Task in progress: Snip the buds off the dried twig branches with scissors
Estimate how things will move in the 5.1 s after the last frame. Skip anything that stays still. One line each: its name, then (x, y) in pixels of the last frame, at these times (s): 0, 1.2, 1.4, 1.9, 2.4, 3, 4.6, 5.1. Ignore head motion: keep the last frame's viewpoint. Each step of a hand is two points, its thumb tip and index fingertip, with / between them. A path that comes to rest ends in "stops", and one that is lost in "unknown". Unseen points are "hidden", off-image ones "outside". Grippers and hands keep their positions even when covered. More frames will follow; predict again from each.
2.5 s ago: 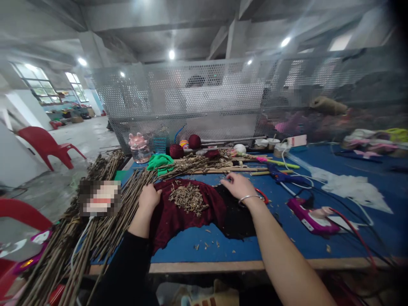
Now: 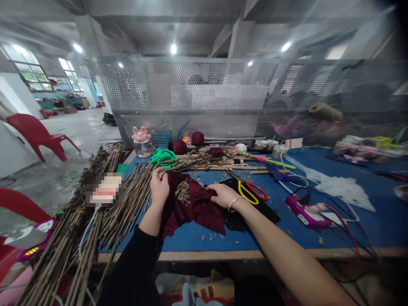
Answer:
maroon work cloth: (189, 202) (189, 200) (192, 197) (187, 195) (186, 189) (193, 189) (214, 181) (208, 184)
pile of dried buds: (184, 192) (194, 203) (199, 205) hidden hidden hidden hidden hidden
left hand: (166, 174)/(163, 169) (185, 176)/(185, 174) (184, 175)/(182, 173) (192, 183)/(192, 175) (183, 178)/(183, 172) (193, 181)/(193, 181) (210, 190)/(214, 189) (215, 200)/(215, 193)
right hand: (212, 199)/(207, 191) (213, 213)/(219, 211) (207, 194)/(207, 197) (191, 170)/(190, 172) (188, 210)/(186, 212) (195, 178)/(195, 180) (199, 184)/(200, 184) (200, 188)/(198, 186)

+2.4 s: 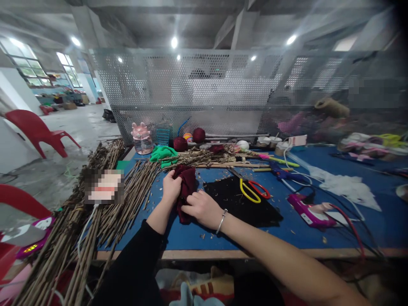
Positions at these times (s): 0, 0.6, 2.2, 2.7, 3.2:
maroon work cloth: (186, 187) (194, 187) (214, 179) (208, 183) (205, 196)
left hand: (184, 176)/(184, 170) (194, 179)/(194, 179) (211, 188)/(215, 187) (217, 199)/(216, 191) (213, 212)/(219, 209)
right hand: (189, 209)/(186, 211) (195, 176)/(196, 178) (200, 182)/(201, 182) (200, 186)/(198, 185) (194, 201)/(193, 201)

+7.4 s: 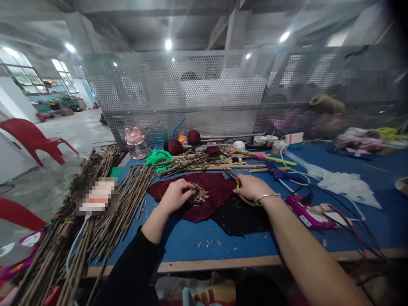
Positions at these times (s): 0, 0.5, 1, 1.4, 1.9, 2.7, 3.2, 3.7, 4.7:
scissors with yellow and red handles: (242, 188) (243, 189) (234, 199) (221, 212) (212, 211) (225, 194) stops
left hand: (195, 192)/(196, 187) (183, 181)/(183, 182) (186, 182)/(186, 181) (188, 183)/(188, 184) (190, 188)/(191, 189) (189, 183)/(188, 176) (197, 206)/(195, 180) (187, 185)/(187, 177) (194, 202)/(193, 203)
right hand: (234, 190)/(237, 185) (244, 194)/(246, 187) unknown

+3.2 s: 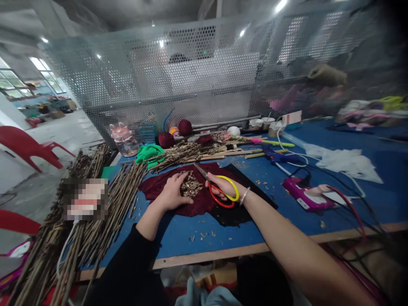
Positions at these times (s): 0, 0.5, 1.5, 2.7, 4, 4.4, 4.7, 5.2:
scissors with yellow and red handles: (217, 185) (217, 186) (217, 186) (215, 197) (216, 198) (216, 198) (216, 199) (220, 188)
left hand: (191, 199)/(187, 172) (179, 179)/(178, 170) (187, 196)/(187, 196) (184, 181)/(185, 183) (183, 181)/(181, 184) (181, 180)/(180, 183) (186, 183)/(185, 185) (181, 177)/(177, 176)
right hand: (209, 173)/(207, 187) (208, 173)/(207, 186) (208, 175)/(207, 186) (202, 188)/(206, 200) (206, 182)/(207, 201) (206, 183)/(207, 202) (205, 183)/(207, 204) (214, 170)/(210, 189)

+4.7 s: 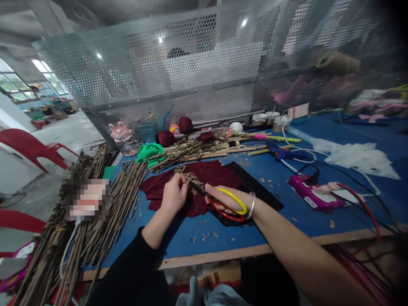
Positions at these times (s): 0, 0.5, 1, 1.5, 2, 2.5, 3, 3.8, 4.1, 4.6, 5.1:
scissors with yellow and red handles: (217, 199) (222, 187) (222, 180) (223, 180) (222, 180) (221, 180) (222, 182) (223, 181) (228, 170) (241, 164) (240, 165)
crumpled maroon fabric scrap: (206, 137) (206, 137) (206, 137) (206, 137) (206, 137) (206, 137) (206, 137) (206, 137) (206, 137) (207, 139) (196, 134)
left hand: (186, 183)/(185, 184) (181, 176)/(177, 176) (189, 183)/(192, 172) (178, 204)/(173, 190) (182, 180)/(179, 173) (177, 196)/(170, 181) (174, 164)/(174, 162) (180, 161)/(173, 146) (181, 162)/(183, 156) (205, 145)/(201, 139) (193, 128)/(188, 125)
right hand: (205, 182)/(209, 204) (215, 169)/(211, 188) (217, 164)/(213, 179) (217, 164)/(213, 179) (216, 165)/(212, 179) (215, 166)/(212, 179) (216, 165)/(212, 180) (216, 165)/(212, 179) (228, 156)/(219, 167) (245, 149)/(232, 157) (243, 149)/(231, 158)

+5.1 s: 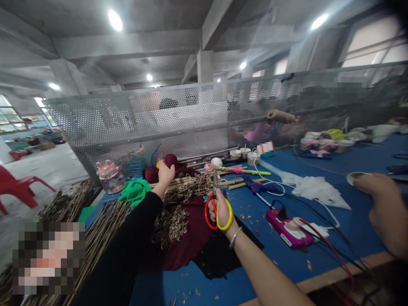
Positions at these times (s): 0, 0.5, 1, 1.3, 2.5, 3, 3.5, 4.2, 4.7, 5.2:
scissors with yellow and red handles: (217, 203) (217, 202) (215, 204) (214, 205) hidden (210, 207) (205, 223) (188, 213) (192, 220) (199, 225)
crumpled maroon fabric scrap: (180, 170) (182, 173) (182, 170) (175, 161) (160, 173) stops
bunch of dried budded twigs: (182, 189) (187, 195) (186, 192) (186, 192) (186, 192) (170, 202) (165, 205) (160, 208) (160, 209) (163, 212)
left hand: (177, 166)/(173, 162) (186, 203)/(187, 194) (176, 167)/(177, 169) (170, 143)/(171, 146) (173, 192)/(173, 193) (159, 204)/(160, 199) (158, 208)/(157, 203) (161, 210)/(163, 210) (161, 212)/(163, 211) (163, 224)/(160, 212)

